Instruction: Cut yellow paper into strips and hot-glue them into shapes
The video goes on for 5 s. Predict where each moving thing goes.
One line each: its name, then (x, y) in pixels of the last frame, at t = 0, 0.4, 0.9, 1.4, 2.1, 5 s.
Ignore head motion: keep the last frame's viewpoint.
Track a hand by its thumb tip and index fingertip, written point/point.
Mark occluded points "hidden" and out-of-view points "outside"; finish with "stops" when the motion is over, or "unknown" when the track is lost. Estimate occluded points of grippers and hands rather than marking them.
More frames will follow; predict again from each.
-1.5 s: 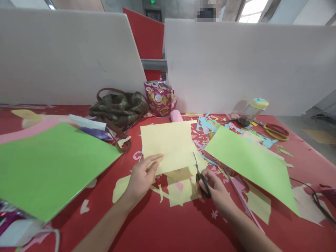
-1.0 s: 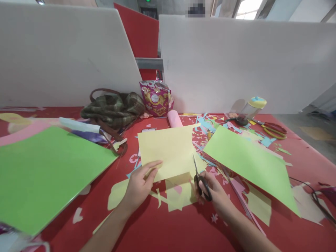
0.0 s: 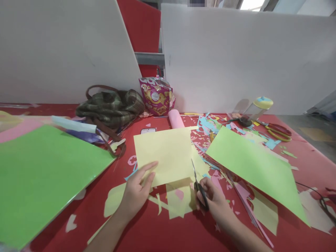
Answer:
pale yellow paper sheet: (164, 156) (161, 155) (166, 157) (170, 160) (168, 160) (169, 169)
left hand: (154, 174)/(156, 164) (152, 171)/(153, 162) (154, 173)/(157, 164) (157, 176)/(159, 167) (157, 176)/(157, 163) (170, 187)/(175, 189)
right hand: (197, 188)/(203, 192) (203, 193)/(202, 197) (204, 188)/(202, 195) (202, 186)/(201, 190) (200, 186)/(204, 191) (201, 189)/(198, 197)

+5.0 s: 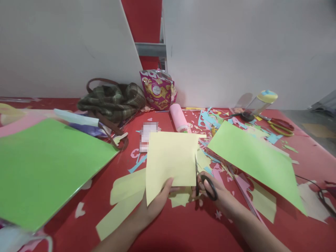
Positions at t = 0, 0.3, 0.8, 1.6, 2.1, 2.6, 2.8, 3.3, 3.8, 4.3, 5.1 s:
black-handled scissors: (201, 180) (200, 181) (200, 181) (202, 181) (196, 187) (195, 185) (195, 186) (195, 187) (192, 192) stops
pale yellow paper sheet: (171, 162) (171, 163) (171, 163) (173, 164) (170, 164) (167, 165) (166, 162) (166, 151) (165, 147) (169, 150) (171, 150)
left hand: (172, 178)/(177, 181) (175, 180)/(180, 185) (175, 179)/(181, 185) (178, 180)/(184, 188) unknown
right hand: (203, 180)/(199, 187) (199, 180)/(198, 187) (197, 180)/(198, 187) (197, 181)/(200, 187) (193, 187)/(195, 190) (193, 185)/(194, 190) (194, 186)/(196, 191) (192, 187)/(197, 192) (189, 192)/(194, 195) (192, 193)/(194, 194) (189, 193)/(197, 196)

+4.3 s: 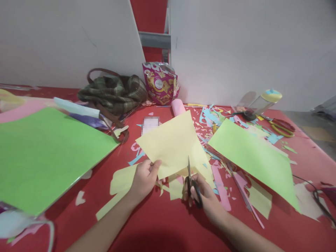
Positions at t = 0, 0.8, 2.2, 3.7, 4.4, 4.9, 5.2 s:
black-handled scissors: (192, 185) (191, 186) (193, 184) (190, 189) (187, 193) (187, 190) (187, 188)
pale yellow paper sheet: (169, 144) (171, 145) (177, 147) (185, 148) (192, 155) (186, 154) (186, 156)
left hand: (162, 161)/(158, 169) (161, 159)/(157, 166) (175, 170)/(176, 163) (174, 167)/(176, 184) (167, 164)/(167, 157) (168, 163)/(165, 164) (169, 165)/(166, 167)
right hand: (191, 187)/(192, 189) (188, 187)/(195, 190) (190, 185)/(196, 188) (189, 191)/(193, 193) (183, 198)/(191, 201) (196, 187)/(189, 201) (196, 186)/(189, 198)

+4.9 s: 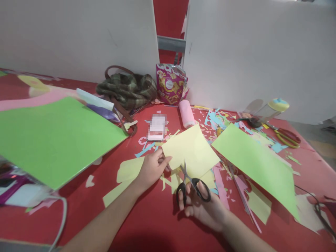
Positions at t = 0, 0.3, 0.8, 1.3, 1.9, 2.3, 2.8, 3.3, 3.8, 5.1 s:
black-handled scissors: (190, 184) (190, 182) (191, 186) (193, 180) (193, 187) stops
pale yellow paper sheet: (191, 151) (191, 153) (197, 152) (193, 147) (199, 157) (198, 156) (197, 156) (198, 156) (198, 154) (202, 159)
left hand: (173, 158)/(170, 159) (174, 159)/(171, 161) (173, 159)/(171, 158) (176, 162)/(173, 170) (175, 166)/(172, 172) (176, 167)/(173, 170) (176, 166)/(173, 171) (176, 167)/(174, 168) (176, 166)/(175, 166) (181, 174)/(179, 173)
right hand: (198, 182)/(191, 194) (199, 181)/(191, 192) (196, 193)/(188, 192) (207, 179)/(192, 189) (199, 189)/(190, 198) (200, 189)/(194, 200) (198, 191)/(194, 198) (195, 193)/(197, 193) (195, 192)/(201, 192) (196, 189)/(195, 193)

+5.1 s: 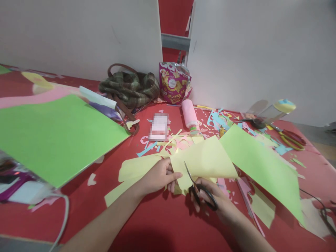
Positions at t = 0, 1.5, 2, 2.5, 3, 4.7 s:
black-handled scissors: (198, 189) (196, 188) (198, 188) (198, 187) (198, 187) (208, 178)
pale yellow paper sheet: (205, 160) (203, 158) (205, 164) (205, 163) (205, 162) (223, 171)
short wide yellow paper strip: hidden hidden (183, 176) (186, 180) (186, 179) (185, 166)
left hand: (184, 175)/(181, 174) (184, 174)/(181, 170) (185, 178)/(186, 170) (188, 182)/(187, 178) (188, 181)/(187, 177) (184, 171)/(187, 173)
right hand: (199, 191)/(197, 194) (196, 190)/(202, 190) (198, 191)/(198, 191) (197, 191)/(200, 190) (196, 192)/(202, 190) (206, 182)/(212, 185)

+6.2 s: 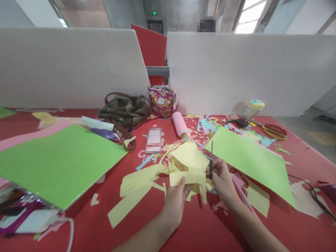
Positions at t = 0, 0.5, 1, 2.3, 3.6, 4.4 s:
black-handled scissors: (211, 163) (212, 163) (210, 163) (210, 164) (204, 169) (208, 168)
pale yellow paper sheet: (190, 155) (190, 155) (190, 155) (188, 159) (185, 164) (187, 164)
short wide yellow paper strip: (187, 178) (197, 191) (196, 185) hidden hidden hidden
left hand: (186, 177)/(191, 178) (189, 185)/(208, 213) (183, 172)/(188, 181) (186, 173)/(183, 164) (188, 179)/(183, 169) (189, 180)/(188, 172)
right hand: (207, 168)/(214, 168) (209, 170)/(216, 166) (209, 172)/(213, 166) (208, 168)/(213, 167) (198, 176)/(207, 173) (200, 173)/(211, 171)

